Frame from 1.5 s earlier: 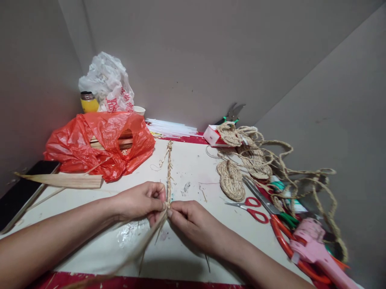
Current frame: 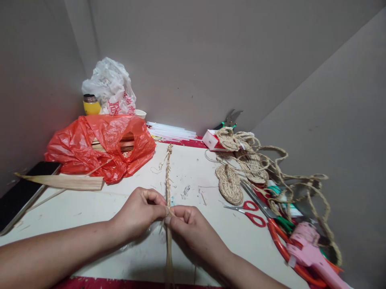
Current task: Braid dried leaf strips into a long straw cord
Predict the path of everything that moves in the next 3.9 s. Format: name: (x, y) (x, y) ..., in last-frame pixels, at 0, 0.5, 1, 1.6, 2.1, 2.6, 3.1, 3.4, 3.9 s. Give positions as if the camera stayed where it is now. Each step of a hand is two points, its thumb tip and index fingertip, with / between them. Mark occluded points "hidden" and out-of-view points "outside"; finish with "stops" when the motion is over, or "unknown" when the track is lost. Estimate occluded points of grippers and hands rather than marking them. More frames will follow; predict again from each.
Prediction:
left hand: (166, 212)/(164, 215) (166, 212)/(167, 216) (166, 217)/(167, 208) (167, 216)/(161, 221) (169, 217)/(164, 220) (169, 216)/(161, 221) (171, 219)/(164, 221) (170, 214)/(163, 217) (170, 220)/(165, 224)
right hand: (161, 215)/(173, 229) (160, 215)/(171, 230) (164, 213)/(166, 233) (166, 218)/(178, 232) (167, 219)/(177, 233) (168, 227)/(172, 244) (164, 253)/(170, 262) (179, 206)/(176, 212) (167, 212)/(178, 232)

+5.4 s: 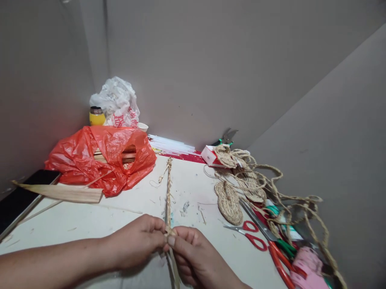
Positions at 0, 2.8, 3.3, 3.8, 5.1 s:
braided straw cord: (168, 202) hidden (158, 187) (164, 200) (168, 209)
wide dried leaf strip: (62, 193) (62, 193) (70, 193) (172, 239) outside

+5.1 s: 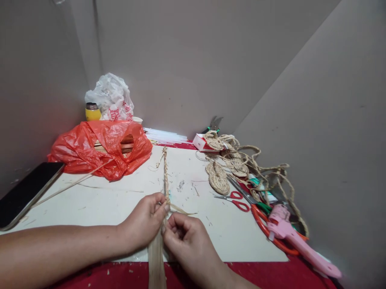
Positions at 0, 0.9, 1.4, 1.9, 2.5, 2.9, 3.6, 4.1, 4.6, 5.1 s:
braided straw cord: (166, 181) (160, 182) (162, 183) (161, 197) (165, 186) (168, 182) stops
wide dried leaf strip: (156, 261) (158, 225) (155, 236) (110, 185) (95, 202) stops

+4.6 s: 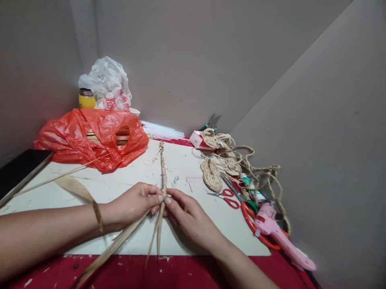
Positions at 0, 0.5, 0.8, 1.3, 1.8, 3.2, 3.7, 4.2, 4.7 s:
left hand: (168, 198)/(162, 210) (167, 199)/(161, 210) (166, 201)/(165, 210) (166, 195)/(160, 210) (167, 192)/(161, 210) (165, 197)/(157, 207) (164, 197)/(161, 208) (162, 194)/(151, 207) (163, 194)/(151, 208)
right hand: (166, 197)/(160, 196) (175, 197)/(175, 199) (160, 206)/(162, 219) (160, 204)/(164, 216) (158, 199)/(160, 206) (186, 193)/(182, 186) (168, 201)/(172, 208) (165, 203)/(164, 206) (166, 203)/(164, 206)

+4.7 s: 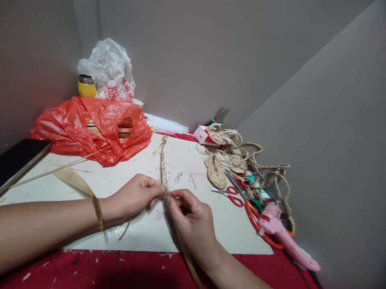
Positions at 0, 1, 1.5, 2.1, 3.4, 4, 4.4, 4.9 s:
left hand: (166, 191)/(154, 204) (169, 196)/(167, 205) (165, 195)/(168, 205) (165, 199)/(161, 213) (168, 199)/(167, 210) (162, 201)/(158, 211) (148, 215)/(155, 215) (164, 194)/(165, 195)
right hand: (169, 199)/(168, 202) (171, 197)/(169, 207) (165, 193)/(172, 204) (158, 202)/(154, 219) (162, 192)/(168, 210) (164, 194)/(164, 208) (163, 198)/(178, 215) (167, 200)/(165, 209)

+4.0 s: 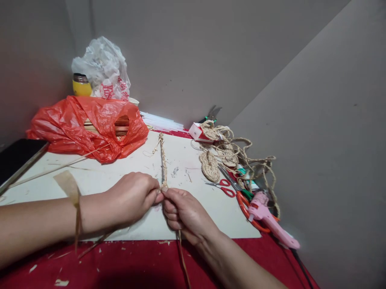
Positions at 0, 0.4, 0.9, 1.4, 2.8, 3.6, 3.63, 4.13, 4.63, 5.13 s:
left hand: (160, 194)/(156, 203) (147, 207)/(154, 208) (162, 186)/(162, 188) (164, 194)/(167, 207) (168, 197)/(163, 204) (169, 198)/(168, 208) (168, 199)/(168, 208) (149, 218)/(154, 215) (155, 243)/(149, 249) (165, 193)/(162, 194)
right hand: (162, 187)/(162, 200) (161, 190)/(175, 206) (165, 192)/(163, 201) (167, 194)/(168, 206) (153, 225)/(156, 235) (163, 191)/(173, 212) (163, 191)/(175, 212) (163, 194)/(178, 214) (164, 195)/(164, 209) (163, 195)/(165, 210)

